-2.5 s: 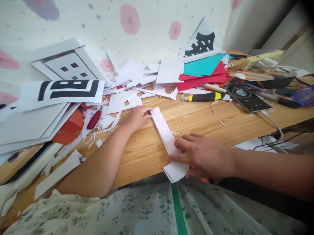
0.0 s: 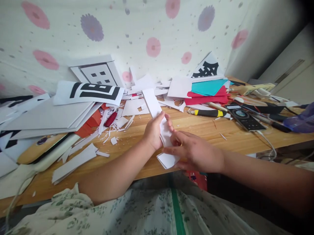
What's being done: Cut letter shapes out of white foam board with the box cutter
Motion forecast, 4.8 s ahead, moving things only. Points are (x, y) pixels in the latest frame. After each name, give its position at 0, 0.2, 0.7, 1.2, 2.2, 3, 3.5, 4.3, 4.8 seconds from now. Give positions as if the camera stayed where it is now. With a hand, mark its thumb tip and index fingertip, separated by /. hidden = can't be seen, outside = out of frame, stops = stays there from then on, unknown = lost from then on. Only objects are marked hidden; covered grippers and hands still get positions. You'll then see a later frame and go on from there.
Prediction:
white J-shaped foam board cutout stack: (161, 125) (157, 125) (150, 121) (151, 116) (151, 116) (150, 112) (157, 99) (154, 101) (153, 103)
left hand: (165, 111)/(169, 117) (160, 110)/(163, 117) (155, 107)/(155, 114) (146, 102)/(159, 105) (160, 111)/(160, 114) (152, 105)/(162, 109) (170, 128)/(176, 117) (169, 129)/(179, 120) (171, 133)/(179, 123)
right hand: (176, 162)/(162, 151) (169, 165)/(157, 151) (171, 146)/(167, 133) (165, 142)/(169, 147) (164, 144)/(170, 148) (165, 137)/(168, 142) (178, 132)/(176, 137) (176, 130)/(174, 133) (177, 133)/(176, 136)

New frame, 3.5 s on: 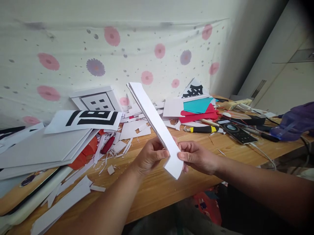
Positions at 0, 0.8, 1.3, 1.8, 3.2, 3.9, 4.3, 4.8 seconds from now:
white J-shaped foam board cutout stack: (156, 125) (153, 127) (152, 128) (153, 134) (156, 124) (185, 134) (195, 140) (198, 146)
left hand: (171, 153)/(175, 140) (169, 153)/(178, 142) (172, 158)/(178, 146) (160, 135)/(160, 136) (173, 142)/(175, 149) (184, 166)/(182, 171) (185, 169)/(180, 174) (193, 172)/(180, 174)
right hand: (179, 156)/(178, 161) (177, 153)/(175, 156) (178, 157)/(177, 159) (170, 155)/(174, 158) (178, 137)/(178, 146) (180, 133)/(182, 133) (195, 115)/(197, 112) (203, 116)/(210, 111)

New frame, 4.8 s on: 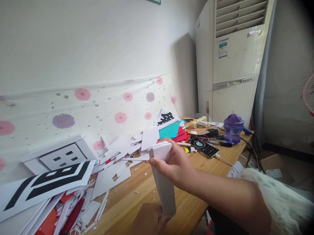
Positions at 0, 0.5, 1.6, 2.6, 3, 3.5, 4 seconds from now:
white J-shaped foam board cutout stack: (165, 183) (168, 183) (169, 170) (155, 168) (153, 169) (144, 166) (147, 167)
left hand: (173, 214)/(164, 222) (174, 216)/(164, 225) (158, 207)/(168, 203) (142, 199)/(150, 214) (140, 195)/(146, 211) (137, 183)/(138, 193) (140, 184)/(141, 197)
right hand: (149, 162)/(156, 154) (153, 161)/(152, 157) (177, 125)/(179, 126) (161, 139)/(160, 140) (148, 166)/(151, 160) (167, 161)/(170, 162) (184, 157)/(179, 157)

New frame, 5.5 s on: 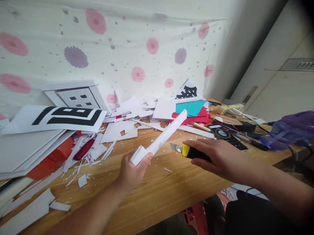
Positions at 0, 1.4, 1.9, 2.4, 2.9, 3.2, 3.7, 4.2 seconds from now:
white J-shaped foam board cutout stack: (162, 138) (151, 133) (163, 134) (170, 133) (160, 151) (173, 135) (175, 140) (165, 151)
yellow and black box cutter: (195, 153) (188, 157) (190, 155) stops
left hand: (151, 154)/(147, 166) (142, 145)/(142, 155) (145, 148)/(148, 158) (144, 147)/(152, 150) (158, 158)/(158, 167) (166, 186)/(162, 163) (165, 188)/(168, 167) (168, 176)/(171, 168)
right hand: (193, 161)/(182, 145) (185, 162)/(180, 156) (169, 148)/(164, 147) (167, 137)/(167, 144) (158, 153)/(162, 159) (172, 137)/(172, 142) (173, 139)/(178, 146) (164, 155)/(168, 163)

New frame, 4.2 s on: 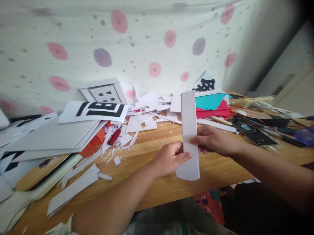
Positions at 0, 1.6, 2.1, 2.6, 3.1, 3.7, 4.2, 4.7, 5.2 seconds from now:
white J-shaped foam board cutout stack: (190, 137) (172, 117) (175, 135) (178, 152) (184, 166) (182, 168) (184, 169) (181, 166) (180, 163)
cream multicolor pen: (222, 121) (222, 121) (222, 121) (213, 127) (195, 138) (186, 143) (194, 142) (201, 141) (218, 140)
left hand: (195, 157)/(196, 152) (164, 126)/(159, 122) unknown
right hand: (189, 140)/(193, 147) (251, 111)/(244, 111) (241, 113)/(237, 114) unknown

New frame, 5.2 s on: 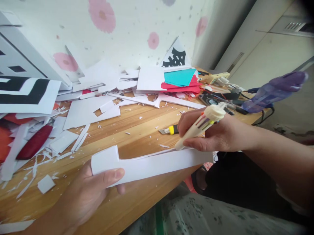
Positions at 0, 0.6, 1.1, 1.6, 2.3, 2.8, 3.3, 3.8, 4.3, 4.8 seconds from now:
white J-shaped foam board cutout stack: (153, 165) (150, 164) (154, 167) (164, 190) (154, 177) (144, 152) (148, 190) (147, 186) (146, 198) (134, 209)
cream multicolor pen: (201, 125) (245, 106) (196, 151) (183, 161) (177, 155) (180, 133) (179, 167) (197, 115) (156, 152) (137, 165)
left hand: (126, 172)/(121, 175) (122, 166)/(121, 162) unknown
right hand: (186, 143)/(185, 141) (215, 126)/(216, 125) (196, 157)/(200, 157) (190, 176)/(195, 170) (178, 166)/(186, 162) (176, 151)/(183, 147) (179, 176)/(181, 173) (184, 126)/(181, 134) (142, 172)/(144, 170) (120, 192)/(123, 187)

